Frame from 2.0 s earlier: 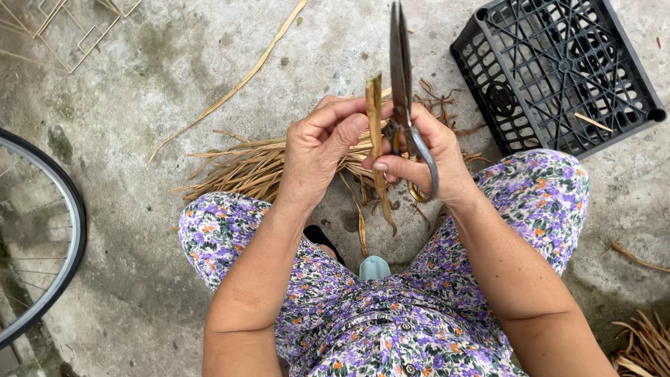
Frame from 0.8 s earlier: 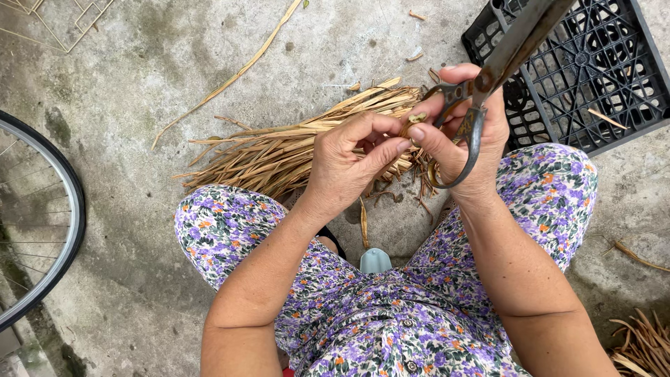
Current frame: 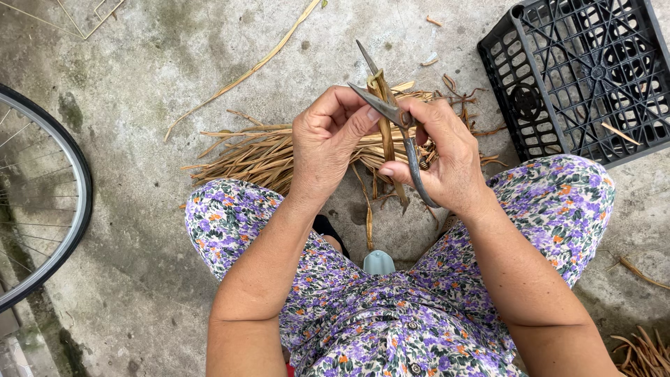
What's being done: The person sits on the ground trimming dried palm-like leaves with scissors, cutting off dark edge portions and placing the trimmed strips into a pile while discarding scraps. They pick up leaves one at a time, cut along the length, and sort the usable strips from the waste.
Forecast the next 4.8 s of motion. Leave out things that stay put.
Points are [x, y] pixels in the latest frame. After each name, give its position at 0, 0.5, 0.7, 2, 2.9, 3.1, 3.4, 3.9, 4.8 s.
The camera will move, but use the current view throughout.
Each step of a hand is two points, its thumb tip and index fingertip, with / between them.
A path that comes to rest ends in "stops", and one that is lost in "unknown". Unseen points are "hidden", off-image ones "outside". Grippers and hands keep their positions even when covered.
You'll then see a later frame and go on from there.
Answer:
metal scissors: [402, 117] [420, 114] [437, 105] [612, 126] outside outside outside [514, 121] [492, 87]
black plastic crate: [578, 82] [578, 82] [578, 82] [573, 98] [660, 184] outside [646, 270] stops
dried leaf strip: [389, 141] [387, 137] [377, 132] [239, 61] stops
left hand: [375, 110]/[372, 107] [380, 112]/[381, 103] [356, 99]/[358, 92] [314, 87]/[303, 50] [320, 89]/[314, 54] [315, 95]/[307, 59] [318, 98]/[314, 60] [347, 108]/[348, 88] [381, 129]/[376, 123]
right hand: [376, 173]/[403, 102] [391, 149]/[411, 108] [404, 135]/[424, 98] [608, 118]/[615, 114] outside outside outside [508, 83]/[512, 99] [475, 76]/[491, 54]

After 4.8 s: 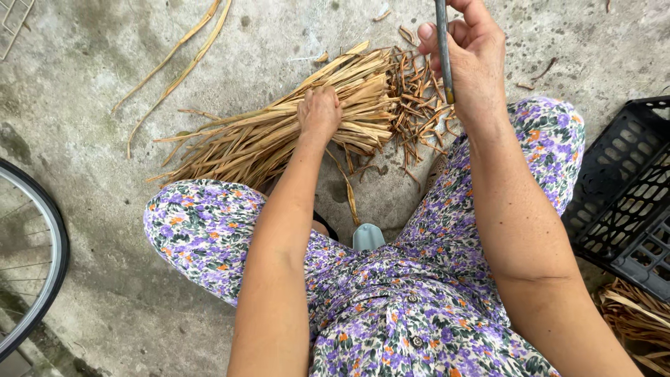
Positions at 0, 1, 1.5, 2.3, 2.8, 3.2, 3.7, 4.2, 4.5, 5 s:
metal scissors: [443, 37] [428, 36] [403, 56] [411, 55] [414, 51] [425, 51] [427, 47] [407, 57] [361, 91] [358, 99]
dried leaf strip: hidden [377, 120] [365, 156] [362, 133] [375, 96] [375, 103] [363, 148] [356, 129] [349, 122] [345, 128]
left hand: [342, 101]/[336, 96] [378, 111]/[378, 107] [364, 112]/[381, 112] [353, 101]/[367, 96] [376, 117]/[358, 97] [371, 118]/[361, 112] [363, 115]/[364, 117] [354, 100]/[351, 91] [320, 84]/[319, 75] [329, 86]/[324, 82]
right hand: [422, 28]/outside [387, 92]/[408, 29] [376, 108]/[389, 43] [376, 93]/[392, 34] [375, 103]/[390, 42] [382, 100]/[389, 41] [385, 98]/[391, 39] [365, 107]/[383, 45] [338, 145]/[354, 65] [334, 144]/[350, 78]

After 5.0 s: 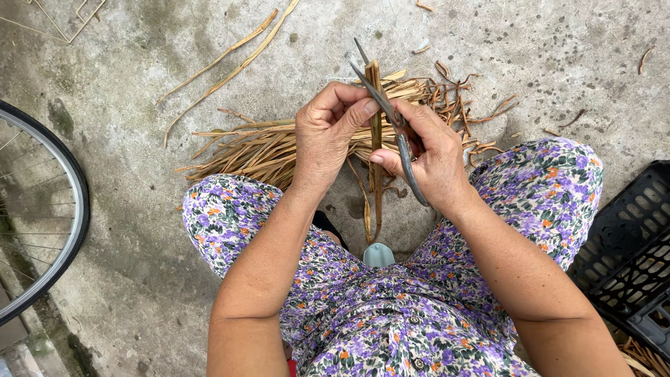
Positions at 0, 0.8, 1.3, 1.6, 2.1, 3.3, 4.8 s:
metal scissors: [398, 120] [401, 119] [447, 97] [537, 60] [540, 61] [519, 42] [421, 116]
dried leaf strip: [376, 147] [375, 142] [375, 142] [266, 56] hidden [254, 34] [254, 34]
dried leaf strip: hidden hidden hidden hidden hidden [414, 44] [371, 90]
left hand: [372, 105]/[369, 101] [377, 99]/[375, 95] [362, 82]/[363, 79] [153, 49]/[159, 39] [288, 53]/[259, 26] [397, 59]/[401, 53] [378, 104]/[367, 81]
right hand: [369, 158]/[393, 101] [375, 148]/[389, 106] [418, 109]/[421, 95] [527, 67]/[501, 61] [532, 69]/[505, 63] [481, 67]/[497, 39] [394, 158]/[415, 96]

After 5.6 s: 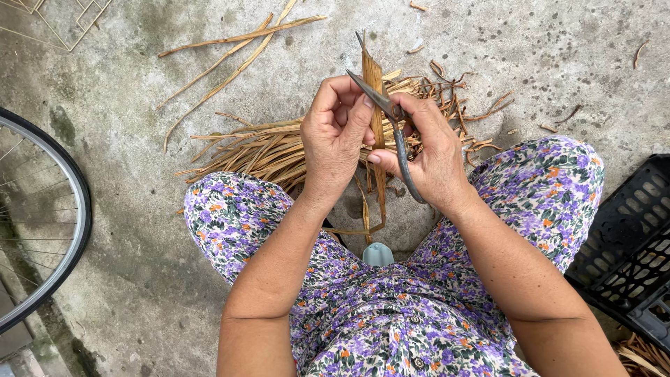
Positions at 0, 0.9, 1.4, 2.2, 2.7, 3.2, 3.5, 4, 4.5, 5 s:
metal scissors: [395, 113] [419, 98] [531, 59] [520, 77] [513, 59] [521, 54] [517, 67] [443, 94] [413, 107] [414, 114]
dried leaf strip: [378, 141] [377, 145] [196, 77] [206, 32] stops
dried leaf strip: hidden hidden hidden hidden hidden [426, 55] [450, 108] [407, 94] [395, 96] [394, 97]
left hand: [370, 99]/[365, 93] [367, 97]/[366, 90] [40, 121]/[62, 93] [346, 107]/[345, 105] [351, 112]/[353, 107] [392, 73]/[401, 66] [409, 121]/[412, 113] [398, 105]/[396, 95] [392, 104]/[390, 95] [392, 105]/[388, 97]
right hand: [366, 160]/[396, 96] [390, 130]/[406, 99] [510, 66]/[498, 58] [492, 64]/[493, 61] [490, 65]/[491, 52] [471, 80]/[504, 41] [454, 101]/[495, 56] [411, 137]/[431, 85] [385, 154]/[412, 92] [385, 156]/[411, 99]

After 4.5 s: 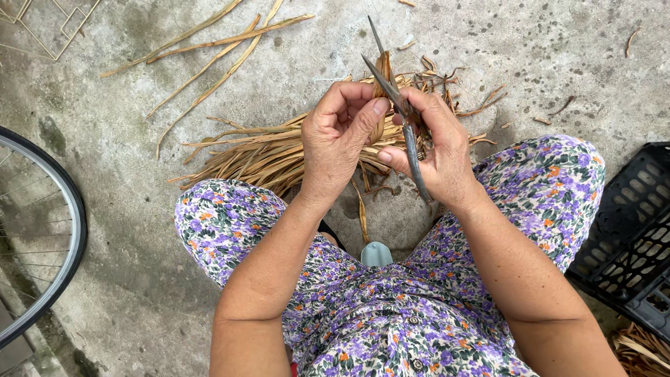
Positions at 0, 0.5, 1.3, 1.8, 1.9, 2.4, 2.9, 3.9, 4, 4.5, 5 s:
metal scissors: [403, 107] [404, 114] [468, 79] [484, 76] [488, 76] [498, 61] [492, 56] [435, 95] [419, 97] [408, 110] [409, 111]
dried leaf strip: [381, 99] [381, 101] [116, 38] [237, 60] stops
dried leaf strip: hidden hidden hidden hidden hidden hidden [383, 72] [399, 120] [394, 118] [382, 126] [389, 113]
left hand: [381, 105]/[379, 96] [382, 106]/[378, 97] [18, 129]/outside [297, 43]/[281, 27] [331, 86]/[324, 71] [352, 121]/[350, 114] [371, 85]/[374, 83] [391, 114]/[396, 103] [386, 112]/[393, 99] [376, 107]/[388, 99] [384, 119]/[373, 97]
right hand: [377, 156]/[402, 92] [377, 158]/[401, 99] [440, 90]/[447, 72] [460, 85]/[460, 75] [465, 82]/[464, 73] [479, 65]/[472, 63] [473, 62]/[469, 50] [400, 136]/[432, 79] [389, 147]/[423, 87] [376, 156]/[409, 92] [379, 159]/[408, 95]

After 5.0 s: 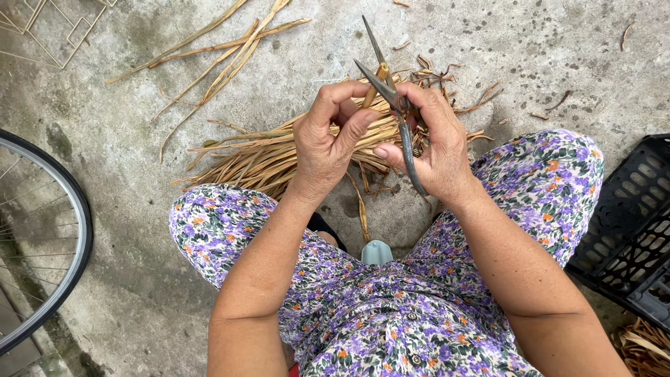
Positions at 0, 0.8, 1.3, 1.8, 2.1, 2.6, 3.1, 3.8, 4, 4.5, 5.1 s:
metal scissors: [400, 105] [396, 111] [465, 75] [470, 70] [479, 65] [483, 60] [478, 54] [450, 54] [444, 50] [504, 28] [437, 70]
dried leaf strip: [370, 99] [374, 122] [221, 73] [144, 54] [221, 41] stops
dried leaf strip: hidden hidden hidden hidden hidden hidden hidden [339, 122] [336, 79] [412, 66] [396, 121]
left hand: [375, 113]/[365, 92] [375, 107]/[375, 103] [195, 66]/[190, 59] [227, 33]/[226, 37] [314, 93]/[313, 89] [353, 110]/[351, 100] [349, 120]/[320, 116] [340, 120]/[334, 120] [334, 83]/[329, 88] [374, 116]/[373, 113] [386, 96]/[397, 77]
right hand: [372, 153]/[399, 89] [367, 151]/[394, 93] [437, 93]/[444, 71] [446, 83]/[451, 69] [460, 77]/[456, 68] [464, 66]/[460, 60] [462, 62]/[454, 58] [430, 71]/[427, 65] [423, 68]/[422, 60] [451, 57]/[476, 25] [399, 119]/[417, 70]

